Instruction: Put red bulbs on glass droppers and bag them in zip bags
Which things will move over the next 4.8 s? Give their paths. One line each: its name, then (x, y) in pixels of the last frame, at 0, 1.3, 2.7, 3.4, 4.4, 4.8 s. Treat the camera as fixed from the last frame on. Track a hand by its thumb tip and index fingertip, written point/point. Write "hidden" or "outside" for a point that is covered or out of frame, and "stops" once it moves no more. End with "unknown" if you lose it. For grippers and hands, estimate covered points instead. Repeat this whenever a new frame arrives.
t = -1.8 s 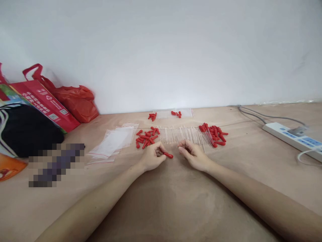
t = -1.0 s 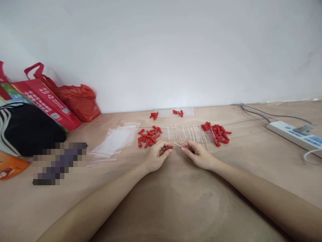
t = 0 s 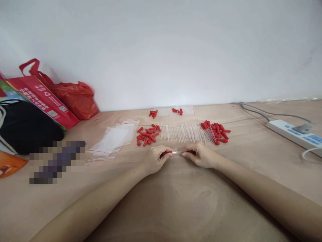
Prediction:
red rubber bulb: (168, 153) (171, 157) (206, 123) stops
clear glass dropper tube: (179, 153) (178, 157) (210, 133) hidden hidden hidden
red rubber bulb: hidden hidden hidden (151, 140) (169, 146) (168, 148)
clear glass dropper tube: hidden hidden hidden (203, 134) (181, 145) (179, 148)
left hand: (171, 153)/(173, 155) (174, 158)/(175, 162) (154, 140)/(155, 137) (154, 139)/(156, 138) (169, 148)/(171, 143) (170, 149)/(172, 149)
right hand: (184, 155)/(181, 158) (181, 158)/(185, 165) (208, 129)/(212, 130) (204, 139)/(207, 142) (185, 148)/(184, 148) (182, 151)/(182, 152)

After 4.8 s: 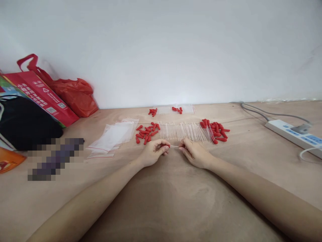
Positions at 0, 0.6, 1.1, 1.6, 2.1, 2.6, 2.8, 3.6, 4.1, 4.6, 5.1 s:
red rubber bulb: (167, 147) (167, 152) (166, 154) (167, 149) (206, 119) (204, 122) (199, 124) stops
clear glass dropper tube: (178, 147) (178, 152) (176, 153) (177, 149) (210, 128) (207, 132) (203, 133) (202, 136) stops
red rubber bulb: hidden hidden hidden hidden hidden hidden hidden hidden hidden (143, 132) (165, 143)
left hand: (169, 147)/(171, 147) (171, 153)/(172, 155) (172, 155)/(173, 158) (170, 149)/(174, 147) (164, 144)/(164, 142) (163, 144)/(164, 144) (160, 142)/(161, 142) (154, 139)/(150, 134) (152, 136)/(147, 137) (149, 132)/(147, 131) (168, 145)/(164, 142)
right hand: (181, 149)/(181, 150) (181, 152)/(180, 154) (179, 152)/(180, 158) (181, 150)/(181, 152) (208, 126)/(209, 124) (206, 129)/(207, 126) (202, 128)/(205, 130) (206, 134)/(205, 136) (192, 143)/(193, 145) (183, 148)/(187, 148) (185, 144)/(186, 146)

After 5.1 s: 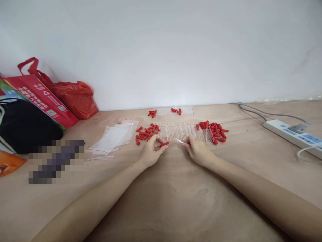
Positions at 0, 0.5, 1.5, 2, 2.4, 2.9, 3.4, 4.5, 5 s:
red rubber bulb: (165, 144) (166, 146) (167, 151) (168, 150) (191, 120) (200, 126) stops
clear glass dropper tube: (183, 143) (177, 145) (177, 152) (177, 150) (199, 126) (204, 134) hidden hidden hidden
red rubber bulb: hidden hidden hidden hidden hidden hidden hidden (151, 135) (161, 141)
clear glass dropper tube: hidden hidden hidden hidden hidden hidden hidden (197, 121) (176, 139)
left hand: (167, 146)/(164, 143) (169, 148)/(171, 146) (170, 152)/(172, 154) (172, 152)/(174, 153) (168, 148)/(167, 140) (169, 151)/(170, 148) (167, 148)/(167, 146) (152, 137)/(154, 135) (164, 144)/(164, 142)
right hand: (185, 145)/(186, 146) (180, 148)/(181, 150) (181, 152)/(182, 155) (178, 151)/(180, 155) (197, 129)/(198, 132) (203, 130)/(202, 134) (201, 132)/(204, 137) (202, 123)/(204, 126) (183, 139)/(186, 142)

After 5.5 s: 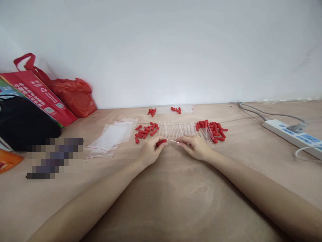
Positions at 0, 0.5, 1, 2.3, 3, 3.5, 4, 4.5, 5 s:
red rubber bulb: (162, 142) (166, 148) (167, 151) (168, 152) (199, 124) (199, 124) (199, 124) hidden hidden
clear glass dropper tube: (175, 141) (174, 148) (175, 150) (175, 151) (202, 133) hidden hidden hidden hidden
red rubber bulb: hidden hidden hidden hidden hidden hidden (149, 130) (165, 149) (165, 142)
clear glass dropper tube: hidden hidden hidden hidden hidden hidden (195, 133) (177, 140) (175, 143)
left hand: (166, 144)/(167, 142) (169, 149)/(171, 148) (171, 152)/(171, 151) (173, 153)/(174, 152) (158, 142)/(155, 137) (153, 137)/(150, 134) (152, 133)/(152, 132) (167, 151)/(170, 147) (167, 145)/(168, 145)
right hand: (179, 145)/(175, 142) (184, 147)/(178, 148) (184, 149)/(181, 152) (177, 152)/(178, 152) (203, 129)/(204, 128) (197, 134)/(200, 137) (199, 134)/(201, 138) (184, 145)/(178, 140) (181, 147)/(178, 147)

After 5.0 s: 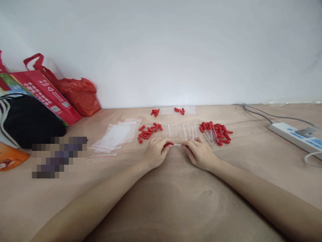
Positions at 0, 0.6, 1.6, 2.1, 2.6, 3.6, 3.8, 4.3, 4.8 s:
red rubber bulb: (169, 143) (171, 150) (173, 155) (174, 152) (203, 123) stops
clear glass dropper tube: (180, 145) (179, 150) (180, 155) (179, 152) (207, 132) hidden hidden hidden hidden
red rubber bulb: hidden hidden hidden hidden hidden hidden hidden (157, 123) (166, 143)
clear glass dropper tube: hidden hidden hidden hidden hidden hidden hidden (191, 132) (179, 144)
left hand: (172, 146)/(172, 146) (174, 151)/(175, 152) (177, 156)/(177, 157) (176, 154)/(177, 153) (162, 141)/(159, 131) (158, 129)/(162, 127) (161, 127)/(163, 129) (160, 127)/(162, 128) (168, 145)/(171, 143)
right hand: (185, 149)/(182, 148) (185, 152)/(181, 153) (181, 155)/(179, 158) (179, 155)/(178, 157) (204, 130)/(204, 128) (202, 134)/(204, 138) (201, 132)/(205, 136) (193, 138)/(191, 131) (185, 147)/(181, 145)

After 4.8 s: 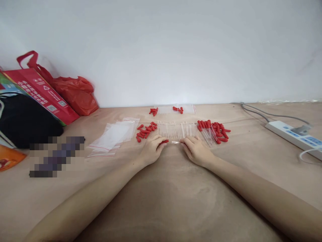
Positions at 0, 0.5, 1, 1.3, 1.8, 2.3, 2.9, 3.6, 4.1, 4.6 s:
red rubber bulb: (165, 142) (167, 144) (169, 149) (169, 150) (170, 149) (197, 119) (197, 124) stops
clear glass dropper tube: (177, 143) (177, 144) (177, 149) (177, 150) (177, 148) (203, 128) (201, 133) hidden hidden hidden
left hand: (166, 144)/(170, 142) (169, 146)/(171, 146) (171, 150)/(173, 151) (172, 152)/(173, 153) (172, 151)/(176, 150) (165, 145)/(164, 133) (165, 147)/(166, 143) (154, 128)/(152, 126) (155, 123)/(153, 126) (152, 119)/(152, 123)
right hand: (184, 145)/(179, 144) (182, 147)/(179, 146) (183, 151)/(180, 151) (182, 150)/(178, 152) (179, 150)/(177, 151) (201, 128)/(200, 125) (200, 130)/(200, 132) (201, 137)/(202, 138) (201, 132)/(203, 136) (204, 140)/(204, 140)

